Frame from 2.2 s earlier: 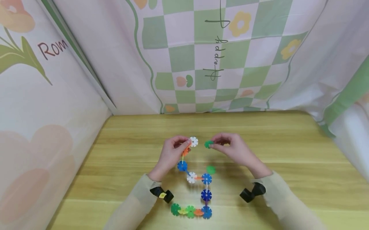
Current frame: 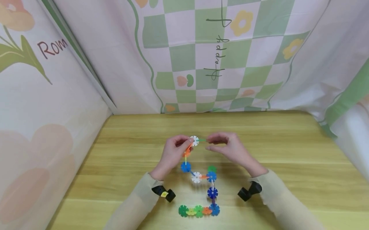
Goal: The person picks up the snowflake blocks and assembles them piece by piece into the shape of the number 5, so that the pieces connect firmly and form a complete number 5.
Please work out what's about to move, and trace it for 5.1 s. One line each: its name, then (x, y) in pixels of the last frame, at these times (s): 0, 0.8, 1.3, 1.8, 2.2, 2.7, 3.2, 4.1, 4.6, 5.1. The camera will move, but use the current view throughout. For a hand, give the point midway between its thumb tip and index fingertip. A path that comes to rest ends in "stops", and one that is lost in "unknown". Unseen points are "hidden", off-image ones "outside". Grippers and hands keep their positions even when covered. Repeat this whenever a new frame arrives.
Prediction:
multicolored snowflake block assembly: (197, 177) (196, 178) (195, 178) (196, 177) (196, 177) (196, 178) (196, 178) (197, 172) (196, 166) (196, 165)
dark green snowflake block: (201, 140) (201, 140) (199, 140) (200, 140) (200, 141) (201, 141) (201, 141) (202, 136) (201, 131) (200, 133)
light green snowflake block: (212, 169) (212, 169) (211, 164) (212, 150) (212, 141) (209, 141) (208, 141) (208, 136) (208, 131) (206, 132)
left hand: (201, 141) (200, 141) (199, 141) (199, 141) (199, 141) (200, 142) (201, 142) (200, 137) (200, 132) (198, 133)
right hand: (214, 144) (219, 168) (219, 164) (220, 149) (222, 141) (219, 140) (218, 140) (219, 135) (221, 131) (215, 164)

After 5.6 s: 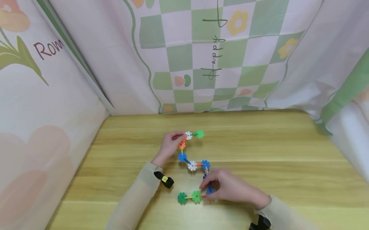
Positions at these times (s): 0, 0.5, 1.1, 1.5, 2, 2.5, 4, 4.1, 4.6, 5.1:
multicolored snowflake block assembly: (192, 165) (192, 166) (193, 161) (193, 156) (197, 147) (197, 148) (191, 146) (191, 145) (191, 141) (194, 139)
dark green snowflake block: (194, 135) (193, 136) (192, 140) (193, 144) (196, 154) (198, 161) (192, 165) (190, 164) (187, 160) (187, 159)
light green snowflake block: (199, 134) (198, 136) (197, 141) (199, 145) (201, 153) (202, 162) (190, 170) (186, 167) (181, 161) (181, 158)
left hand: (194, 135) (192, 135) (192, 139) (193, 140) (194, 145) (196, 150) (188, 130) (186, 129) (186, 127) (184, 123)
right hand: (209, 195) (210, 196) (215, 178) (216, 159) (216, 135) (214, 130) (202, 129) (202, 128) (198, 131) (213, 144)

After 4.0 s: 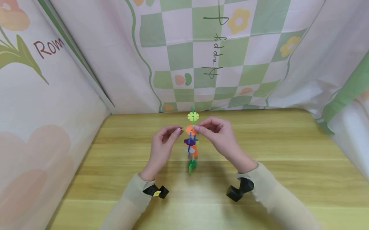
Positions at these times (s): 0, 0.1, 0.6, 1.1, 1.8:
multicolored snowflake block assembly: (192, 146) (192, 144) (192, 140) (195, 138) (197, 139)
dark green snowflake block: (193, 165) (191, 164) (188, 159) (188, 158) (192, 168)
light green snowflake block: (191, 169) (187, 167) (181, 161) (182, 157) (186, 167)
left hand: (188, 129) (186, 128) (186, 126) (185, 122) (190, 115)
right hand: (203, 128) (202, 127) (199, 131) (214, 143) (218, 147)

